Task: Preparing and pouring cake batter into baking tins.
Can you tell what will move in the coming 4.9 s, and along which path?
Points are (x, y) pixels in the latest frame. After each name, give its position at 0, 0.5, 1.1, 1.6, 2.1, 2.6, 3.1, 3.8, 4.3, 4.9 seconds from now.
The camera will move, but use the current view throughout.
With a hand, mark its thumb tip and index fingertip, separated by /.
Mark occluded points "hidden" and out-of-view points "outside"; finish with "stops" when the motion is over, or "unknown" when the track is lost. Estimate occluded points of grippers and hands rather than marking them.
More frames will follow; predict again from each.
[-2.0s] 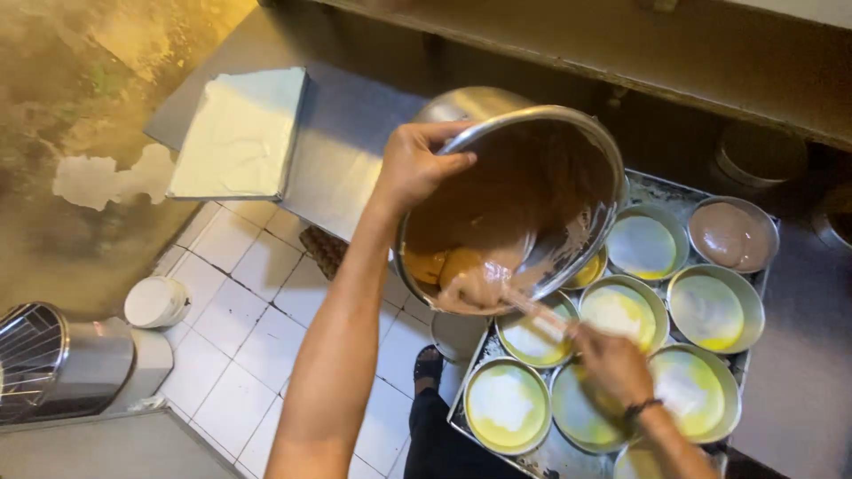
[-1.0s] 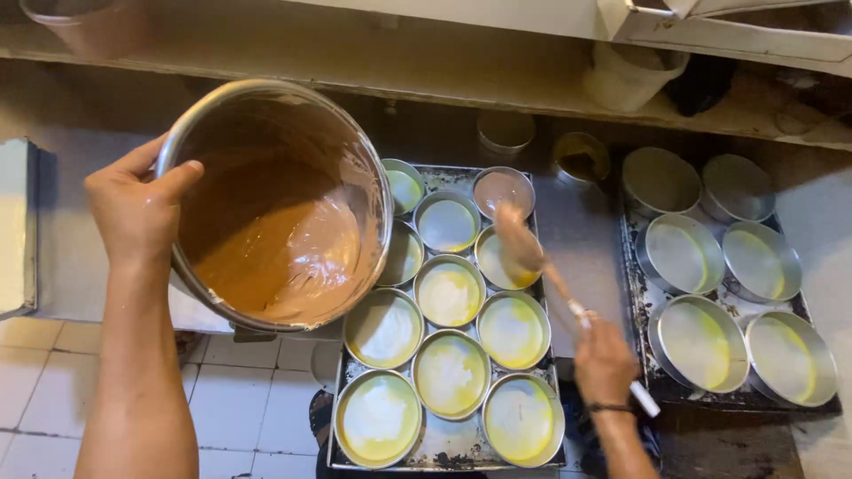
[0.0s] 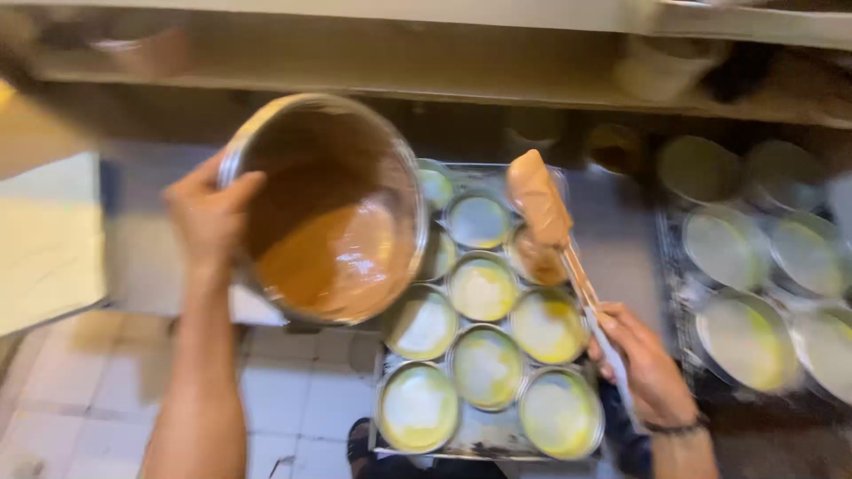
large steel mixing bowl: (324, 209) (329, 230) (324, 227) (321, 204) (322, 206) (318, 199) (317, 208) (322, 235) (328, 225) (317, 193)
white long-handled spatula: (579, 279) (463, 298) (379, 348) (541, 292) (586, 305) (597, 302) (571, 287) (427, 336) (371, 349) (611, 373)
left hand: (253, 181)/(238, 150) (283, 196)/(278, 165) (275, 193)/(277, 161) (261, 162)/(250, 128) (250, 163)/(242, 132) (244, 165)/(235, 134) (244, 173)/(235, 143) (279, 202)/(279, 168) (274, 181)/(275, 149) (247, 152)/(243, 118)
right hand: (604, 323)/(588, 316) (454, 285)/(462, 286) (401, 359)/(398, 356) (564, 335)/(557, 316) (594, 333)/(601, 317) (607, 326)/(615, 317) (586, 329)/(585, 315) (434, 339)/(439, 335) (398, 370)/(388, 368) (635, 443)/(647, 426)

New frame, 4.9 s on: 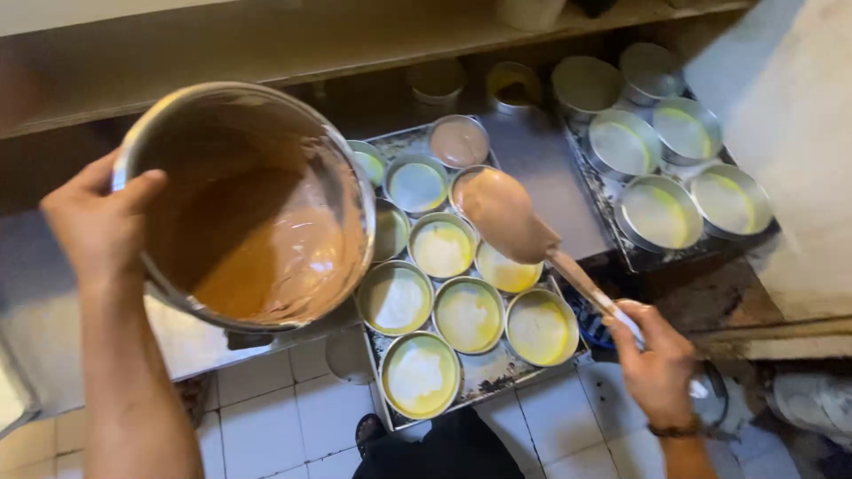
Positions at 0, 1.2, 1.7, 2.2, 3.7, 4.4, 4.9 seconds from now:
large steel mixing bowl: (246, 206) (246, 227) (250, 260) (243, 266) (254, 231) (249, 241) (245, 261)
white long-handled spatula: (575, 275) (534, 311) (426, 284) (373, 351) (551, 308) (426, 331) (393, 334)
left hand: (149, 184)/(129, 147) (149, 200)/(129, 171) (201, 243)/(185, 204) (184, 246)/(178, 204) (165, 186)/(153, 153) (180, 205)/(170, 176) (178, 241)/(175, 201)
right hand: (611, 323)/(616, 306) (550, 342)/(532, 333) (414, 294)/(416, 286) (388, 361)/(389, 352) (565, 350)/(568, 341) (435, 340)/(434, 321) (408, 338)/(408, 320)

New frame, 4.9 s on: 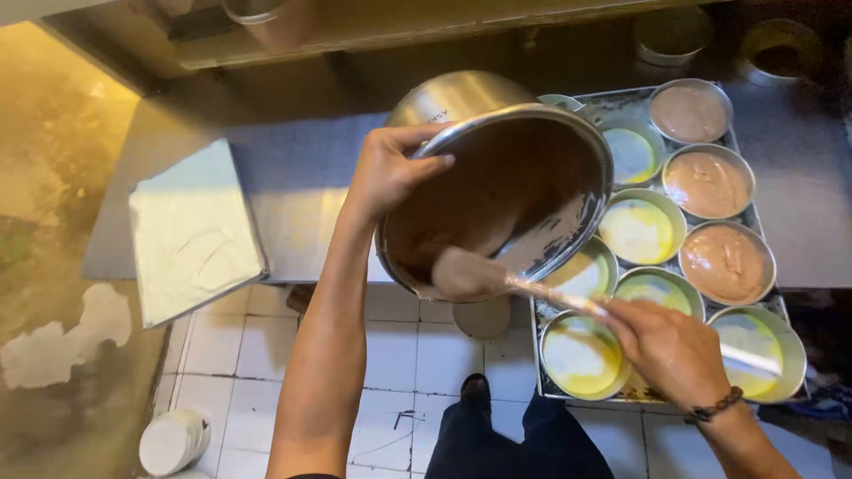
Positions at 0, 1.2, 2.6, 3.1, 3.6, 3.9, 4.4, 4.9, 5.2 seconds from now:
large steel mixing bowl: (493, 197) (461, 153) (485, 190) (477, 209) (492, 196) (490, 168) (489, 158) (481, 163) (483, 165)
white long-handled spatula: (586, 309) (847, 445) (609, 316) (577, 322) (495, 327) (663, 357) (793, 457) (784, 445) (785, 465)
left hand: (445, 166)/(451, 129) (404, 114)/(410, 69) (437, 143)/(435, 118) (441, 180)/(450, 143) (453, 155)/(456, 117) (453, 116)/(450, 88) (441, 105)/(440, 72) (431, 108)/(431, 73) (432, 114)/(429, 77)
right hand: (606, 319)/(605, 300) outside (623, 332)/(628, 312) (593, 338)/(599, 326) (519, 358)/(509, 349) (684, 417)/(684, 391) outside outside outside/(761, 475)

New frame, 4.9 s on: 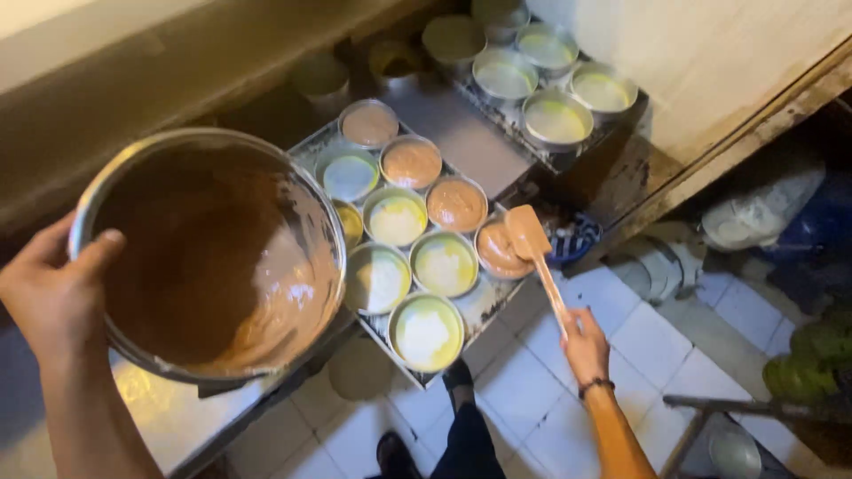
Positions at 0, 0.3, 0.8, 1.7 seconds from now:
large steel mixing bowl: (209, 255) (211, 257) (235, 276) (227, 273)
white long-handled spatula: (551, 290) (555, 301) (381, 283) (337, 376)
left hand: (109, 240)/(83, 211) (114, 245)/(84, 215) (167, 262)/(141, 236) (155, 262)/(135, 234)
right hand: (567, 319)/(562, 318) (569, 315)/(552, 318) (389, 290)/(379, 273) (371, 385)/(360, 380)

